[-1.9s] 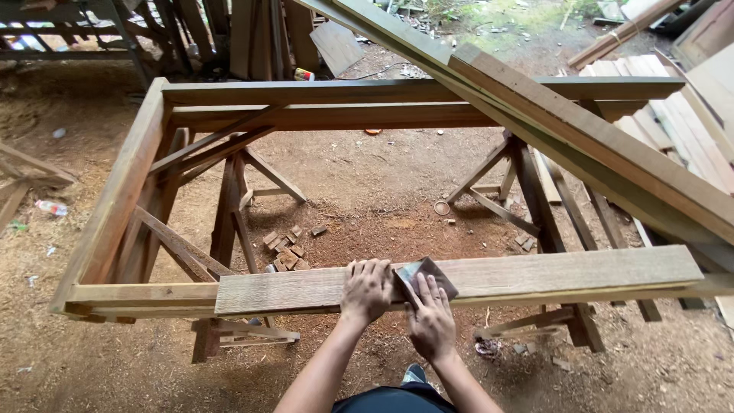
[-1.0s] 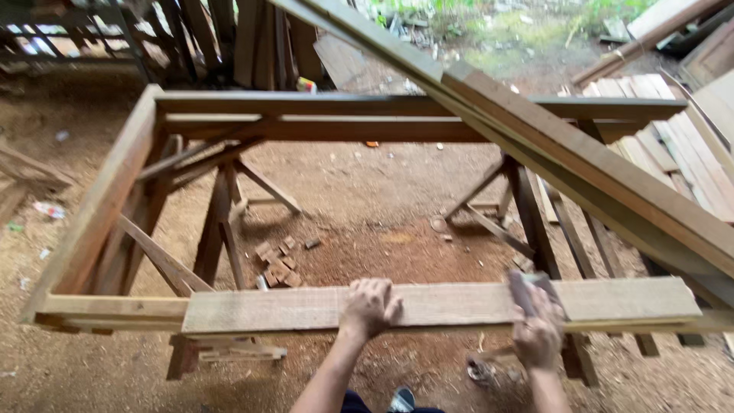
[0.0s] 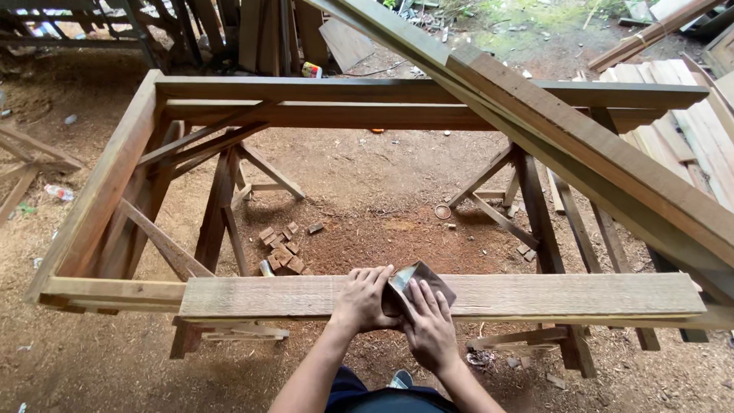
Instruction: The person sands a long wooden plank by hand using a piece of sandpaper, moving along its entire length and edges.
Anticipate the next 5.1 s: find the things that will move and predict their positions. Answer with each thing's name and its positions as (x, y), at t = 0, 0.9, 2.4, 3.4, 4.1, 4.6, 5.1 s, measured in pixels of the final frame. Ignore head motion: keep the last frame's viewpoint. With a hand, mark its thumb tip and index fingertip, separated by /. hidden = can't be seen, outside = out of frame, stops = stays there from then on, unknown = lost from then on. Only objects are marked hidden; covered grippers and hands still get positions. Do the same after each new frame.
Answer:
long light wooden plank: (450, 296) (437, 294) (424, 303) (500, 292) (534, 289) (535, 292) (540, 291)
folded dark sandpaper: (420, 286) (510, 294) (515, 285) (551, 289) (692, 275) (698, 282) (684, 284)
left hand: (406, 327)/(387, 264) (399, 324)/(384, 268) (338, 348)/(319, 302) (483, 336)/(484, 287) (534, 330)/(531, 275) (528, 322)/(529, 274) (534, 321)/(534, 274)
right hand: (408, 315)/(406, 288) (483, 315)/(486, 293) (508, 296)/(500, 286) (546, 302)/(544, 287) (669, 287)/(659, 289) (681, 295)/(672, 296) (671, 307)/(651, 287)

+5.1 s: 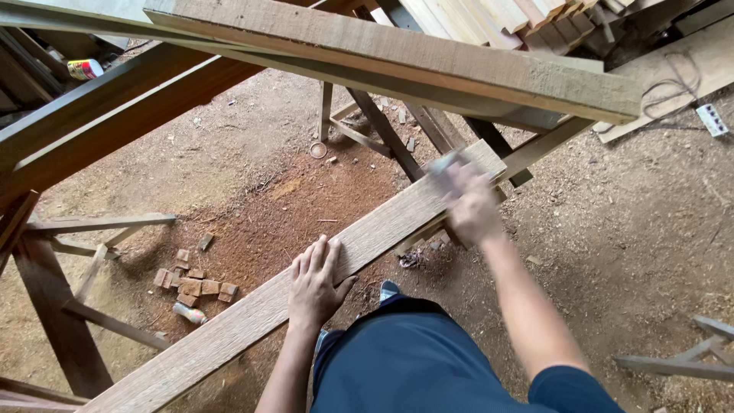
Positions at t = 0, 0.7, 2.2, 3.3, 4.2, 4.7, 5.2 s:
long light wooden plank: (349, 249) (334, 258) (315, 263) (316, 262) (244, 328) (236, 342) (236, 342)
folded dark sandpaper: (452, 173) (499, 139) (480, 126) (461, 142) (308, 238) (295, 271) (313, 257)
left hand: (357, 278)/(334, 237) (332, 303)/(297, 251) (319, 287)/(290, 270) (320, 285)/(295, 252) (325, 284)/(270, 249) (289, 274)/(283, 278) (274, 290)/(257, 269)
right hand: (451, 201)/(432, 190) (507, 147)/(501, 169) (494, 111)/(479, 125) (452, 144)/(438, 148) (306, 240)/(291, 207) (303, 263)/(299, 263) (312, 261)/(302, 256)

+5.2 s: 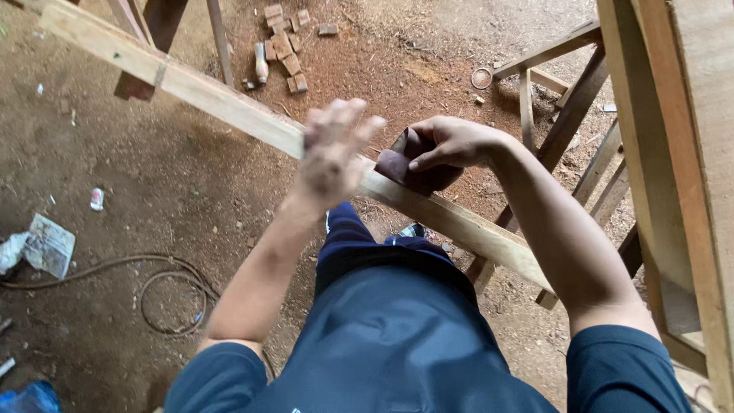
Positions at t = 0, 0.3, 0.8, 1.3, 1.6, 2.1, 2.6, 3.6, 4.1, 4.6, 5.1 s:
long light wooden plank: (300, 142) (300, 142) (354, 177) (361, 187) (357, 187) (348, 182) (342, 181) (249, 154) (278, 172) (295, 175) (301, 181)
folded dark sandpaper: (413, 168) (418, 173) (420, 174) (438, 194) (346, 157) (433, 204) (284, 129) (318, 166) (251, 125) (272, 139) (314, 164)
left hand: (361, 148)/(377, 121) (305, 125)/(233, 122) (252, 105)/(182, 128) (242, 106)/(188, 129) (224, 131)/(204, 131) (220, 124)/(194, 127) (230, 128)/(200, 130) (176, 56)/(167, 57) (175, 78)/(182, 88) (198, 82)/(195, 79) (192, 92)/(191, 85)
right hand: (411, 170)/(405, 155) (416, 181)/(411, 152) (416, 178)/(412, 144) (421, 197)/(431, 181) (328, 151)/(344, 139) (410, 200)/(430, 191) (269, 127)/(288, 113) (304, 171)/(313, 153) (239, 134)/(257, 122) (257, 138)/(274, 128) (304, 171)/(304, 159)

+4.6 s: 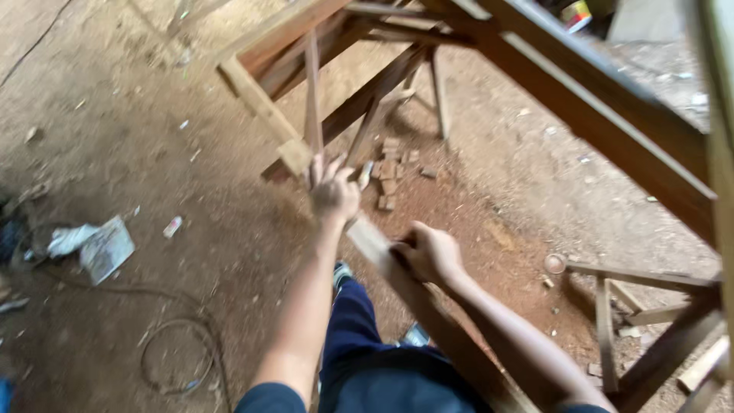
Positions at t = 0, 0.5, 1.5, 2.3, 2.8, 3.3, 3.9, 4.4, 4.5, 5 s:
long light wooden plank: (411, 289) (408, 294) (414, 291) (439, 298) (425, 279) (424, 285) (423, 291) (417, 286) stops
folded dark sandpaper: (404, 251) (435, 290) (396, 240) (437, 266) (367, 192) (341, 172) (361, 199) (371, 208) (349, 187) (363, 207)
left hand: (360, 179)/(355, 173) (348, 182)/(348, 175) (322, 163)/(294, 141) (313, 153)/(291, 136) (311, 155)/(287, 146) (312, 167)/(290, 157) (299, 174)/(293, 166) (298, 172)/(297, 165) (297, 172)/(296, 165) (302, 179)/(298, 170)
right hand: (394, 246)/(409, 242) (425, 293)/(426, 280) (390, 238)/(400, 235) (425, 259)/(431, 254) (364, 187)/(374, 182) (339, 167)/(344, 164) (350, 196)/(357, 191) (359, 200)/(365, 195) (340, 178)/(349, 178) (348, 201)/(351, 192)

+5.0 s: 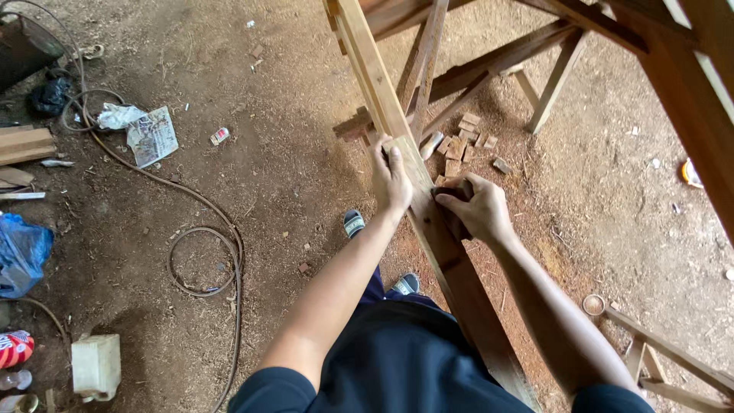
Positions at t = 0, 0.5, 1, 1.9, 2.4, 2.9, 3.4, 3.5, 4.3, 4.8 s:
long light wooden plank: (473, 304) (470, 294) (468, 296) (466, 296) (465, 293) (474, 303) (468, 297) (468, 295) (466, 292) (466, 276)
folded dark sandpaper: (451, 203) (427, 171) (410, 123) (450, 210) (408, 123) (465, 241) (444, 191) (454, 217) (457, 222) (438, 193)
left hand: (392, 149)/(388, 136) (388, 136)/(382, 127) (387, 134)/(380, 125) (384, 135)/(386, 127) (385, 132)/(384, 129) (377, 128)/(373, 120) (378, 121)/(374, 112) (377, 119)/(373, 110) (398, 119)/(364, 92) (424, 192)/(396, 148)
right hand: (438, 192)/(443, 182) (428, 164)/(436, 158) (403, 114)/(411, 112) (440, 199)/(452, 198) (402, 112)/(410, 104) (463, 231)/(468, 225) (433, 181)/(450, 184) (446, 210)/(463, 212) (447, 218)/(458, 204) (433, 187)/(443, 171)

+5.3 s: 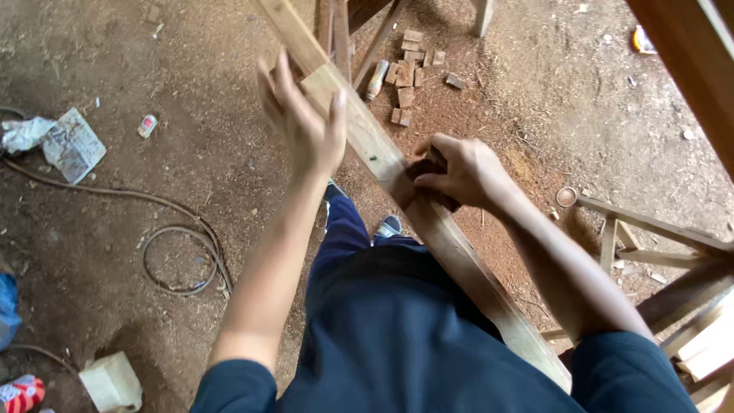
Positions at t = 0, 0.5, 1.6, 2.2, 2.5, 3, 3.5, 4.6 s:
long light wooden plank: (452, 250) (462, 254) (461, 240) (485, 243) (463, 259) (462, 238) (472, 264) (469, 267)
folded dark sandpaper: (428, 179) (470, 221) (413, 135) (488, 208) (450, 198) (427, 148) (490, 244) (464, 206)
left hand: (340, 88)/(278, 55) (356, 68)/(354, 54) (340, 49)/(343, 41) (340, 41)/(345, 41) (337, 36)/(341, 37) (320, 31)/(326, 32) (314, 46)/(314, 36) (440, 197)/(445, 176)
right hand: (418, 183)/(422, 153) (459, 224)/(458, 208) (401, 130)/(416, 116) (478, 201)/(489, 188) (441, 195)/(463, 190) (425, 142)/(442, 137) (478, 238)/(489, 234) (455, 211)/(472, 198)

